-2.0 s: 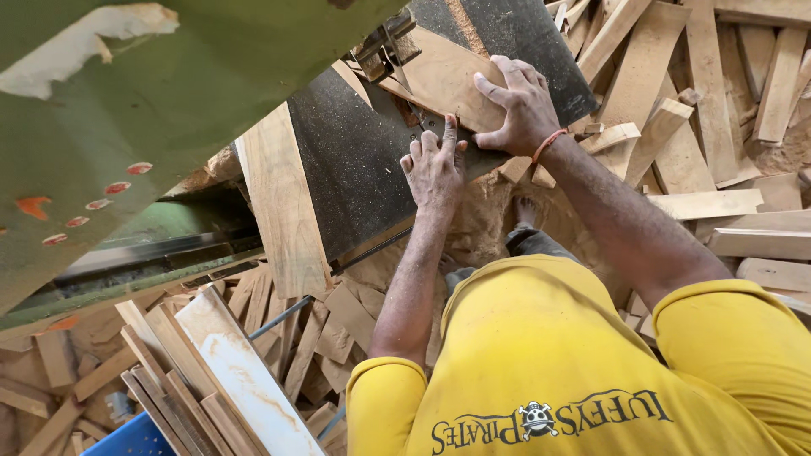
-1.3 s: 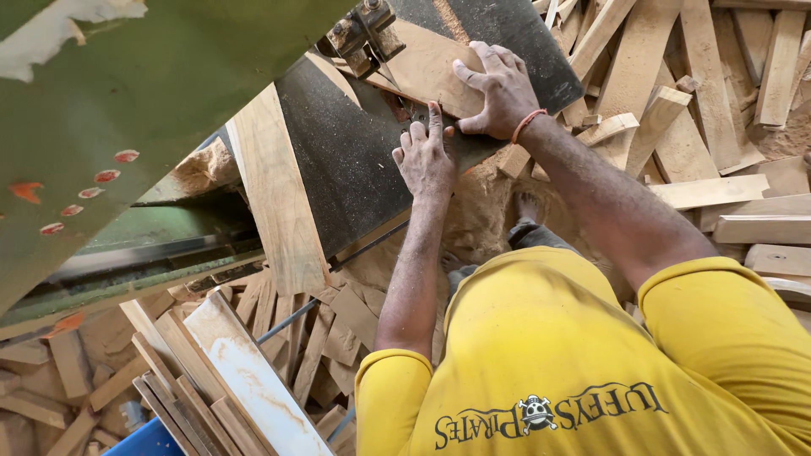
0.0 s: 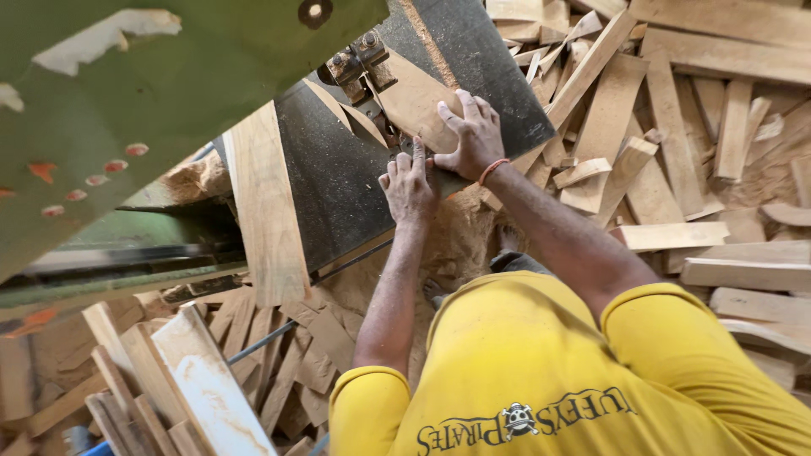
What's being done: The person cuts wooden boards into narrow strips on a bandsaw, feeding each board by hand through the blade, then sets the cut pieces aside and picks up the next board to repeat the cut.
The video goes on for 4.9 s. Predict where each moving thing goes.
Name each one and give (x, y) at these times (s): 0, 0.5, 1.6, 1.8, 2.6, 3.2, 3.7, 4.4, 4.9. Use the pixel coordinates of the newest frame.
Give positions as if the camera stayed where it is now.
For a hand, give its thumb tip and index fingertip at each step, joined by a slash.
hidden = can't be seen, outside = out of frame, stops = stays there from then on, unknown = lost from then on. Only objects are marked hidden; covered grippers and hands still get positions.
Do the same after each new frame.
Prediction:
curved-cut wooden board: (413, 94) (431, 96) (423, 97) (422, 96) (423, 100) (420, 92) (416, 89) stops
left hand: (428, 162)/(416, 139) (453, 191)/(428, 169) (433, 186)/(415, 170) (433, 184)/(416, 167) (427, 192)/(417, 173) (425, 178)/(412, 161) (423, 170)/(410, 157) (422, 162)/(408, 150) (419, 156)/(405, 145)
right hand: (437, 161)/(443, 105) (462, 190)/(481, 138) (452, 183)/(464, 140) (452, 179)/(464, 136) (454, 186)/(462, 145) (450, 171)/(459, 133) (448, 162)/(455, 123) (444, 153)/(451, 112) (441, 146)/(446, 106)

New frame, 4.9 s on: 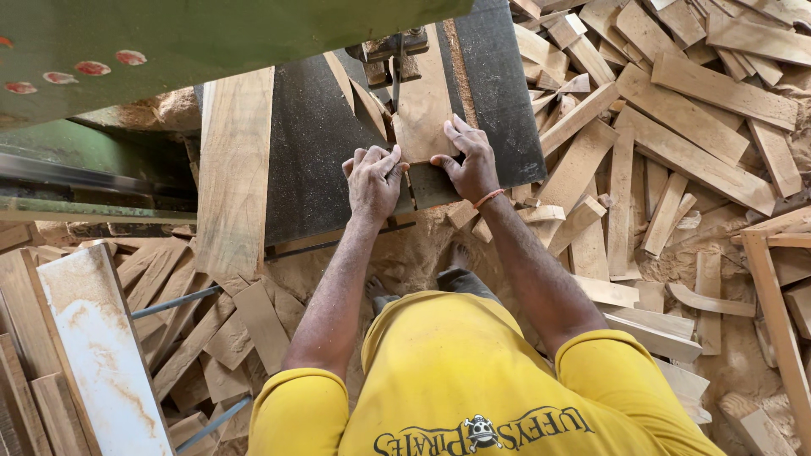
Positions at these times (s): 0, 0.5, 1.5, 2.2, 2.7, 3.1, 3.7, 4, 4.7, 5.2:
curved-cut wooden board: (424, 91) (424, 93) (424, 87) (420, 86) (416, 89) (415, 88) (416, 93) (415, 92) (411, 81) (433, 35)
left hand: (408, 162)/(397, 147) (409, 164)/(402, 156) (405, 151)/(394, 137) (401, 148)/(392, 134) (400, 146)/(389, 132) (398, 140)/(387, 127) (397, 147)/(390, 135) (396, 138)/(386, 124) (364, 201)/(361, 193) (335, 253)/(331, 247)
right hand: (432, 159)/(448, 123) (433, 162)/(448, 127) (429, 150)/(445, 114) (424, 143)/(438, 107) (421, 140)/(436, 105) (420, 135)/(434, 99) (422, 136)/(432, 102) (420, 127)/(430, 92) (418, 114)/(427, 82) (444, 49)/(455, 28)

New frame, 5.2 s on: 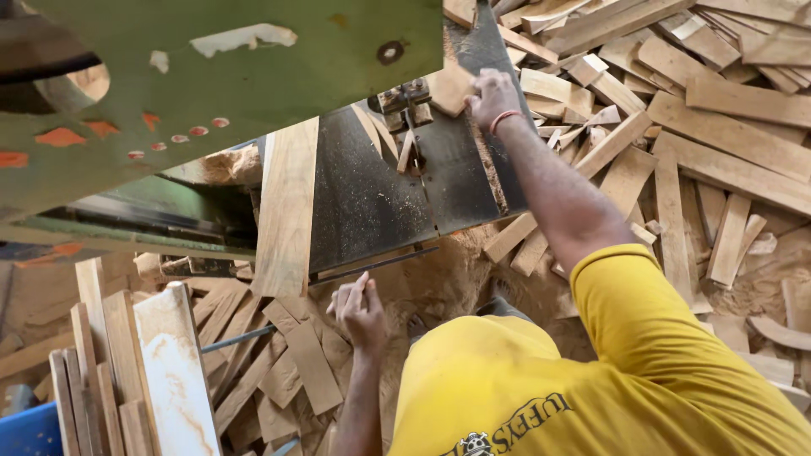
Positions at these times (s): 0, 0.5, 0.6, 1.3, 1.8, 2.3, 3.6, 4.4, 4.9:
curved-cut wooden board: (450, 86) (463, 94) (474, 107) (545, 180) (551, 151) (536, 116) (530, 115) (536, 107) (531, 104)
left hand: (371, 281)/(367, 276) (394, 287)/(391, 280) (396, 287)/(393, 280) (452, 258)/(438, 234) (451, 215)/(441, 209) (447, 187)/(437, 185) (444, 189)/(433, 191) (439, 184)/(431, 187) (435, 178)/(426, 184)
right hand: (460, 96)/(469, 78) (472, 132)/(494, 117) (491, 161)/(514, 148) (463, 262)/(468, 236) (499, 209)/(495, 153) (489, 179)/(484, 125) (490, 177)/(481, 123) (483, 174)/(479, 120) (478, 169)/(473, 114)

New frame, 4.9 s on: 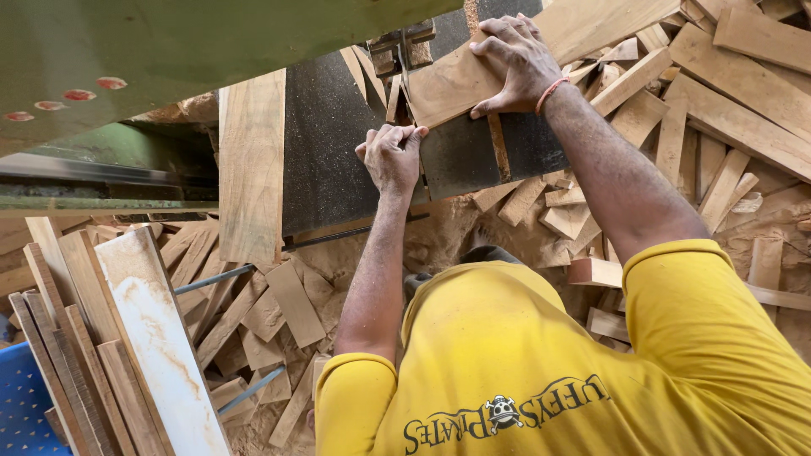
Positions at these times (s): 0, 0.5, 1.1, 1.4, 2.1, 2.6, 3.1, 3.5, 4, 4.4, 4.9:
curved-cut wooden board: (545, 44) (544, 38) (545, 30) (545, 26) (559, 109) (519, 181) (491, 213) (478, 209) (476, 205) (474, 202) (474, 195)
left hand: (426, 128)/(415, 133) (427, 123)/(412, 130) (424, 129)/(410, 150) (438, 186)/(426, 202) (465, 209)/(450, 217) (514, 175)/(500, 142) (512, 219)/(501, 181) (503, 209)/(496, 177) (499, 206)/(495, 175) (495, 201)/(491, 170) (494, 192)/(491, 161)
right hand: (475, 118)/(475, 49) (473, 113)/(472, 43) (469, 103)/(470, 32) (466, 100)/(470, 30) (494, 115)/(520, 54) (558, 206)/(587, 177) (537, 285)/(544, 266) (526, 282)/(533, 260) (523, 281)/(530, 260) (518, 277)/(526, 258) (518, 270)/(524, 250)

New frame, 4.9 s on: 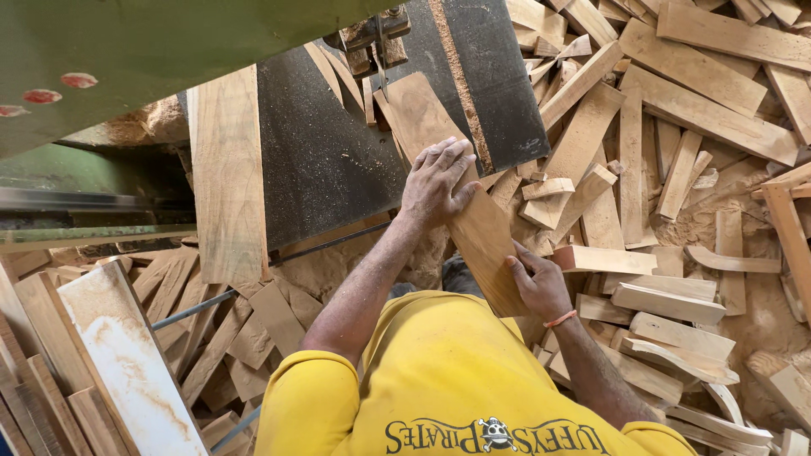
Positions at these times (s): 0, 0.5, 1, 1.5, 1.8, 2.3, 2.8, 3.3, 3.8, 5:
curved-cut wooden board: (457, 190) (453, 191) (455, 195) (452, 187) (450, 181) (443, 164) (441, 154) (435, 147) (431, 143) (432, 132)
left hand: (477, 185)/(470, 155) (479, 188)/(472, 155) (481, 193)/(476, 165) (476, 181)/(474, 156) (473, 174)/(471, 148) (467, 164)/(464, 139) (464, 156)/(461, 129) (485, 190)/(483, 161) (482, 181)/(480, 154) (482, 169)/(478, 145)
right hand: (509, 259)/(511, 240) (508, 257)/(510, 236) (505, 260)/(507, 239) (504, 250)/(506, 229) (500, 242)/(502, 222) (495, 234)/(496, 214) (489, 224)/(491, 209) (484, 216)/(486, 203) (481, 209)/(481, 197) (461, 269)/(498, 197)

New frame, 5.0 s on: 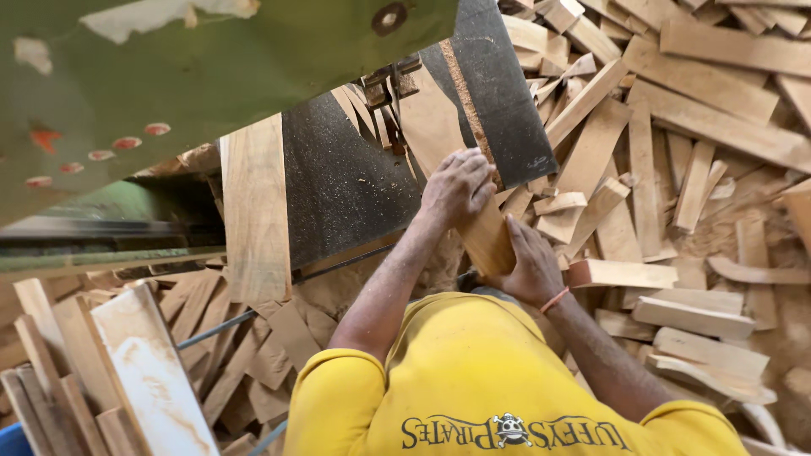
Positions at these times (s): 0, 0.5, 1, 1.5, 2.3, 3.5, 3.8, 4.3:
curved-cut wooden board: (446, 152) (443, 148) (441, 139) (440, 131) (439, 122) (430, 110) stops
left hand: (495, 185)/(490, 163) (494, 180)/(487, 161) (490, 173)/(484, 154) (489, 177)/(484, 157) (358, 209)/(348, 208) stops
right hand: (479, 283)/(511, 212) (480, 279)/(504, 206) (476, 273)/(502, 199) (471, 257)/(494, 184) (456, 237)/(485, 161) (438, 223)/(468, 143) (435, 219)/(466, 141) (437, 218)/(466, 148)

